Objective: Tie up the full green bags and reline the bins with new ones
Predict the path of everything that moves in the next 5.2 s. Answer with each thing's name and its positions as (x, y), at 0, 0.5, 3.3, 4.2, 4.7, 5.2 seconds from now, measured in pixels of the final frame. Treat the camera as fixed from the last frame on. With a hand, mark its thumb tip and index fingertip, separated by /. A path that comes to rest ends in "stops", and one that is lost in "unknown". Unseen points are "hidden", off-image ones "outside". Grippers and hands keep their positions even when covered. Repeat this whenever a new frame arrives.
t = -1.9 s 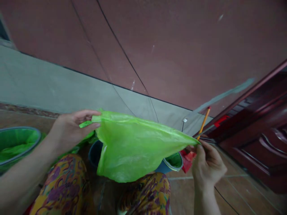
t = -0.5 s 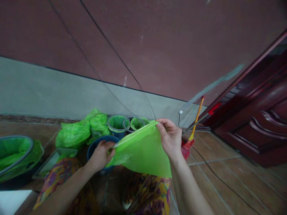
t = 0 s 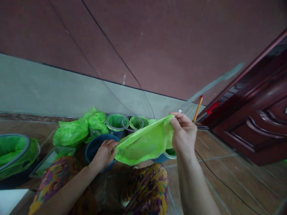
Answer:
green plastic bin liner: (144, 142) (145, 138) (129, 174) (131, 178) (132, 182) (139, 179)
left hand: (117, 148)/(121, 147) (108, 146)/(110, 146) (105, 165)/(99, 154) (114, 180)/(111, 167) (118, 182)/(115, 178) (122, 178)/(124, 177)
right hand: (172, 117)/(170, 116) (181, 119)/(179, 118) outside (139, 151)/(139, 150) unknown

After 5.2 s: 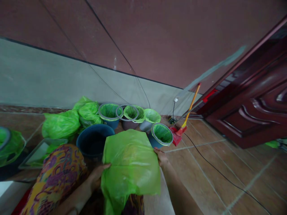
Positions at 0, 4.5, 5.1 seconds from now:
green plastic bin liner: (131, 166) (100, 144) (104, 141)
left hand: (114, 166)/(117, 165) (98, 136)/(99, 136) (100, 125)/(102, 127)

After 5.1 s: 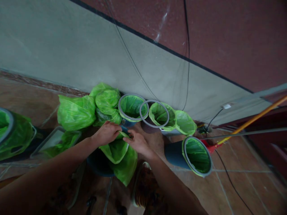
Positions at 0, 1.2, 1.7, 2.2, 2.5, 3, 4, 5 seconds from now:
green plastic bin liner: (121, 156) (113, 154) (117, 154) (121, 155) (122, 156) (121, 156) (118, 158) (114, 153)
left hand: (119, 131)/(121, 133) (94, 132)/(96, 129) unknown
right hand: (125, 139)/(127, 134) (143, 142)/(142, 139) unknown

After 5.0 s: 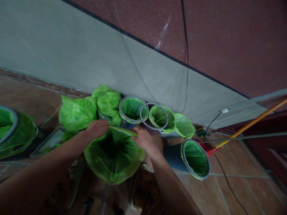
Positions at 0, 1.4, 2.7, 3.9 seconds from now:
green plastic bin liner: (114, 154) (120, 158) (120, 153) (115, 150)
left hand: (109, 127)/(107, 130) (112, 131)/(113, 132) (107, 125)/(106, 128) unknown
right hand: (133, 138)/(134, 131) (134, 130)/(133, 132) (142, 135)/(142, 137) (144, 142)/(145, 143)

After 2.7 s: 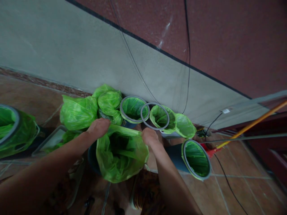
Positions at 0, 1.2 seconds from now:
green plastic bin liner: (121, 153) (116, 150)
right hand: (143, 135)/(143, 137) (145, 142)/(146, 143)

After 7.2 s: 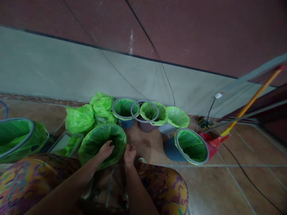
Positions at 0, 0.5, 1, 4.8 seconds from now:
green plastic bin liner: (102, 145) (102, 144) (103, 145) (111, 148)
left hand: (115, 147)/(115, 143) (126, 145)/(125, 144) (119, 147)/(120, 148) (127, 142)/(129, 142)
right hand: (128, 146)/(129, 144) (125, 144)/(126, 140) (127, 142)/(129, 139) (126, 132)/(127, 130)

